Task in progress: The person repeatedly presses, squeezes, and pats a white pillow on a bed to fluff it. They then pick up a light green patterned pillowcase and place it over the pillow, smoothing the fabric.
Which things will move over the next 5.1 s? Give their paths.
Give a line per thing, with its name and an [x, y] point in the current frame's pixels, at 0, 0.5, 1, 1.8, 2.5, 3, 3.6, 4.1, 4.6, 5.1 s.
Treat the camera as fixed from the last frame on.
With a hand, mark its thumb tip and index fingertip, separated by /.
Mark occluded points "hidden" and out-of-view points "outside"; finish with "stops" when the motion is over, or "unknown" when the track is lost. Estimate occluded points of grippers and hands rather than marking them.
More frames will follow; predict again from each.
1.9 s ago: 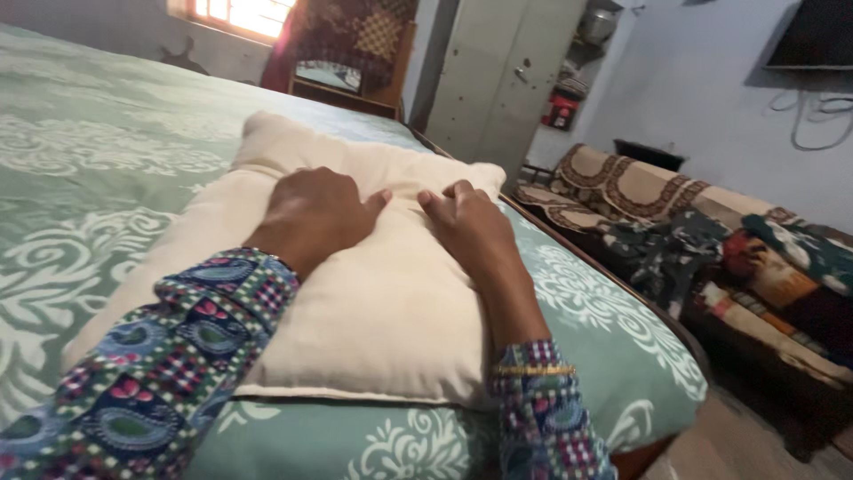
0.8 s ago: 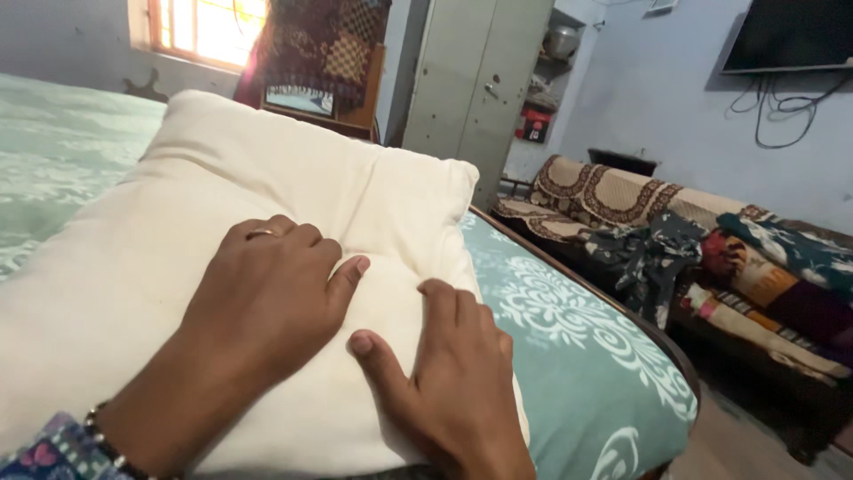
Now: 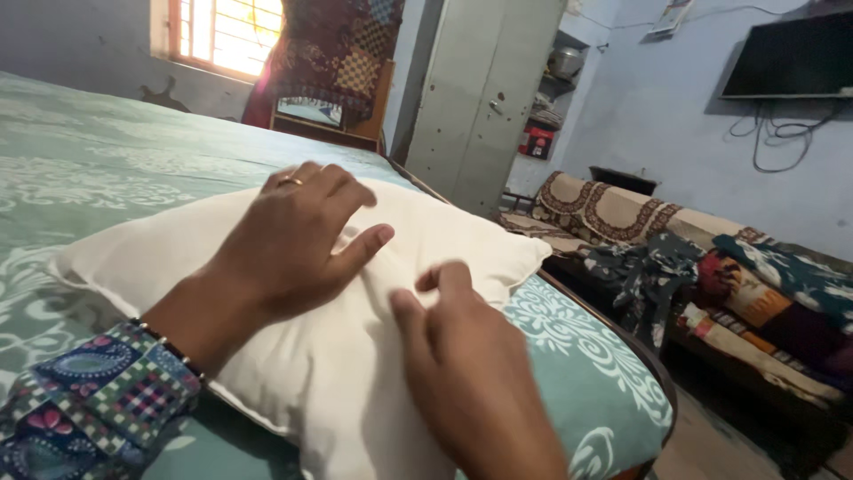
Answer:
white pillow: [333, 293] [320, 284] [321, 286] [388, 307] [387, 314] [384, 297] [378, 294] [389, 297] [389, 265] [366, 266]
left hand: [390, 235]/[367, 207] [365, 315]/[363, 314] [433, 390]/[373, 349] [355, 287]/[334, 296] [402, 299]/[395, 250] [391, 317]/[377, 306] [417, 291]/[405, 287] [425, 332]/[420, 319] [349, 328]/[364, 251] [334, 345]/[374, 295]
right hand: [401, 296]/[427, 292] [396, 301]/[380, 295] [399, 364]/[424, 341] [379, 262]/[396, 270] [384, 316]/[392, 301] [437, 280]/[440, 262] [456, 329]/[464, 323] [440, 431]/[441, 323] [368, 353]/[405, 256] [428, 368]/[432, 299]

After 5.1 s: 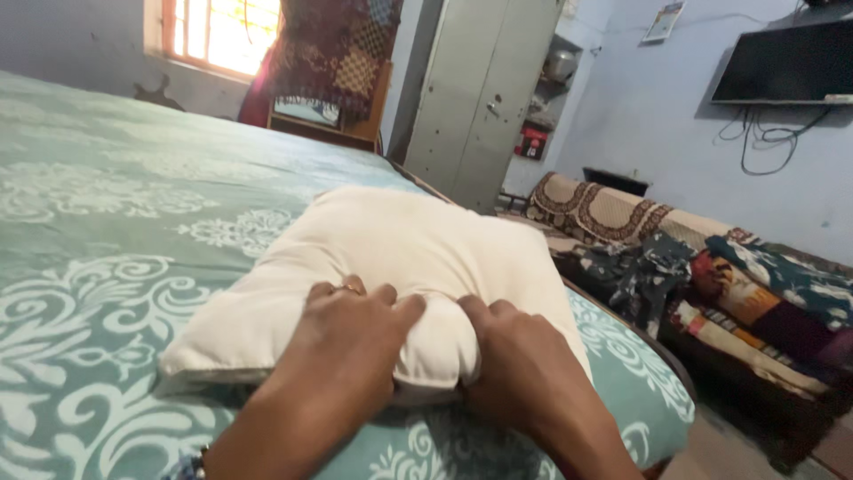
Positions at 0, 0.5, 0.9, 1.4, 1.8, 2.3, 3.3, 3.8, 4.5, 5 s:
white pillow: [407, 280] [433, 289] [415, 289] [440, 286] [437, 296] [450, 291] [407, 264] [384, 297] [399, 293] [407, 289]
left hand: [381, 359]/[416, 309] [313, 297]/[352, 233] [349, 381]/[394, 289] [331, 316]/[361, 283] [360, 377]/[390, 295] [362, 328]/[380, 285] [369, 313]/[393, 289] [359, 419]/[397, 283] [311, 344]/[339, 277] [387, 406]/[387, 319]
right hand: [470, 379]/[470, 311] [394, 434]/[441, 300] [430, 408]/[423, 311] [389, 376]/[406, 310] [456, 409]/[440, 293] [385, 353]/[430, 301] [400, 347]/[436, 305] outside/[425, 306] outside/[376, 309] [434, 377]/[425, 312]

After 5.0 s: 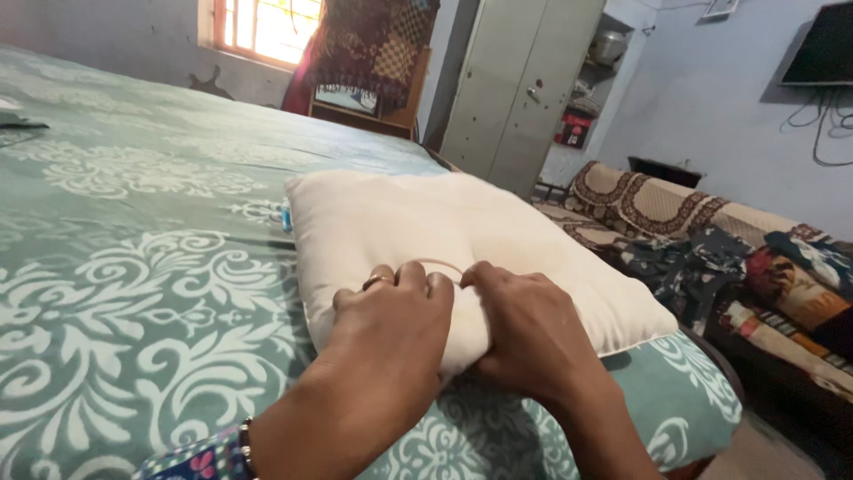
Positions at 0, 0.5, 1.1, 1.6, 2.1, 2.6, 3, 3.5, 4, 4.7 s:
white pillow: [453, 260] [458, 256] [447, 259] [451, 258] [428, 243] [467, 230] [436, 252] [487, 236] [473, 270] [460, 286]
left hand: [431, 371]/[433, 288] [356, 283]/[372, 229] [438, 330]/[457, 292] [426, 342]/[452, 324] [474, 373]/[523, 280] [414, 259]/[469, 233] [478, 401]/[442, 267] [461, 287]/[476, 242] [482, 278]/[459, 249] [472, 258]/[468, 223]
right hand: [476, 347]/[470, 284] [436, 367]/[454, 243] [471, 353]/[493, 289] [483, 383]/[494, 326] [532, 372]/[545, 335] [482, 369]/[524, 284] [480, 367]/[477, 265] [465, 313]/[496, 271] [491, 396]/[501, 275] [501, 302]/[495, 264]

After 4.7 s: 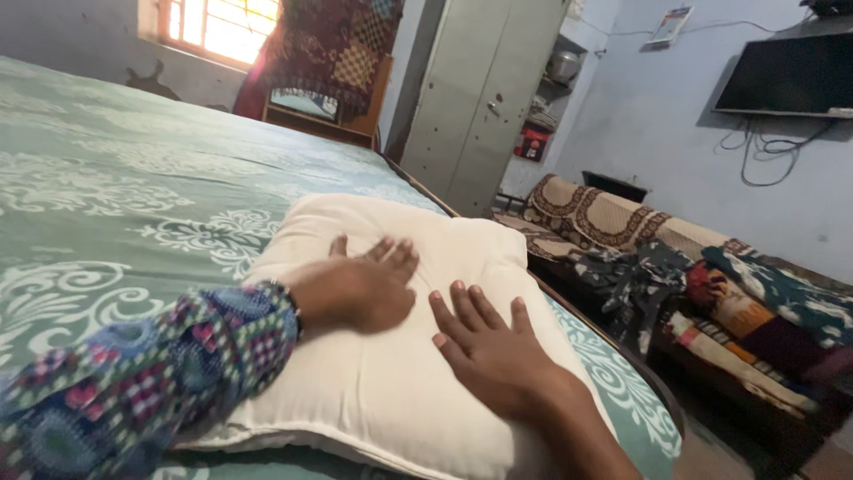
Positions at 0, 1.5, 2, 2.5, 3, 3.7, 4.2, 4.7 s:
white pillow: [400, 320] [389, 329] [362, 338] [371, 325] [451, 169] [352, 334] [370, 339] [382, 331]
left hand: [412, 290]/[412, 251] [415, 278]/[411, 245] [362, 226]/[338, 212] [342, 216]/[343, 239] [354, 57]/[351, 65] [365, 227]/[361, 230] [412, 269]/[391, 235] [414, 261]/[409, 237]
right hand: [441, 339]/[438, 295] [435, 263]/[456, 243] [462, 282]/[503, 283] [507, 273]/[490, 290] [589, 148]/[606, 127] [371, 275]/[377, 246] [409, 286]/[424, 254] [425, 305]/[441, 274]

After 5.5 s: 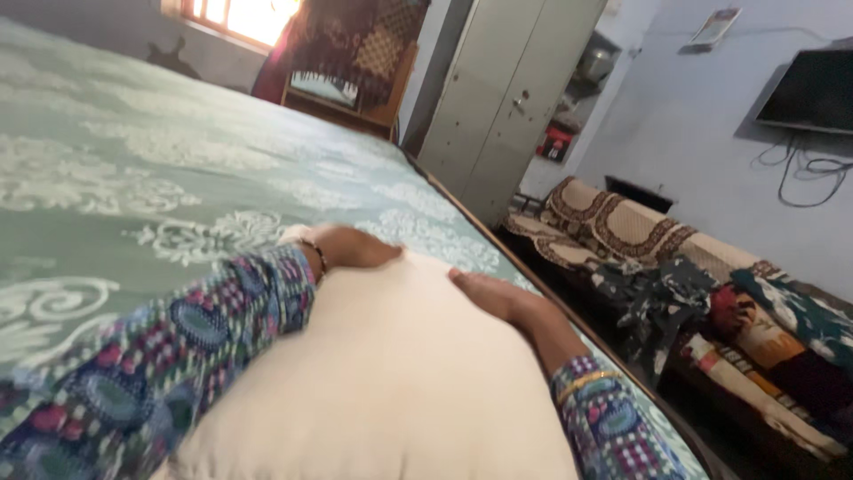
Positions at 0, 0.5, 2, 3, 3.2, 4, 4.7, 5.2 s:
white pillow: [386, 360] [374, 374] [381, 356] [372, 355] [368, 353] [361, 376] [350, 355] [356, 345]
left hand: [403, 251]/[388, 251] [362, 234]/[340, 212] [287, 458]/[296, 342] [313, 233]/[316, 200] [409, 330]/[402, 279] [450, 325]/[442, 278] [459, 358]/[460, 307] [485, 356]/[458, 356]
right hand: [455, 273]/[461, 279] [494, 290]/[514, 278] [463, 475]/[522, 393] [354, 328]/[368, 301] [393, 313]/[413, 270] [414, 418]/[465, 361] [484, 387]/[521, 365] [500, 363]/[499, 383]

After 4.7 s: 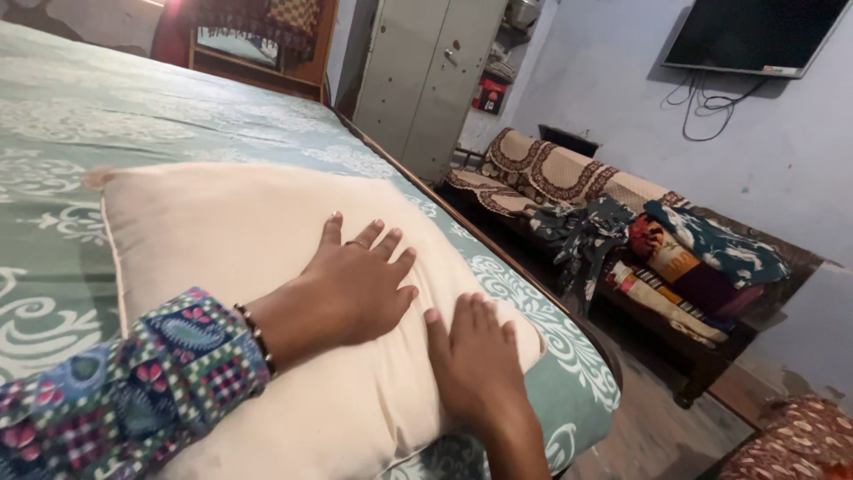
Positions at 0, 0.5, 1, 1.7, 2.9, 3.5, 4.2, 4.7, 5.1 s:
white pillow: [300, 300] [303, 290] [294, 304] [295, 294] [294, 283] [294, 301] [295, 295] [310, 297] [308, 296]
left hand: [406, 293]/[407, 247] [430, 288]/[406, 293] [432, 294]/[437, 273] [430, 304]/[417, 304] [432, 258]/[421, 257] [382, 212]/[374, 214] [403, 226]/[392, 228] [412, 221]/[396, 220] [408, 230]/[395, 233]
right hand: [432, 318]/[468, 298] [446, 295]/[447, 314] [444, 313]/[465, 269] [453, 308]/[451, 292] [461, 301]/[475, 320] [443, 297]/[446, 287] [413, 279]/[434, 295] [416, 259]/[417, 260] [394, 260]/[421, 275]

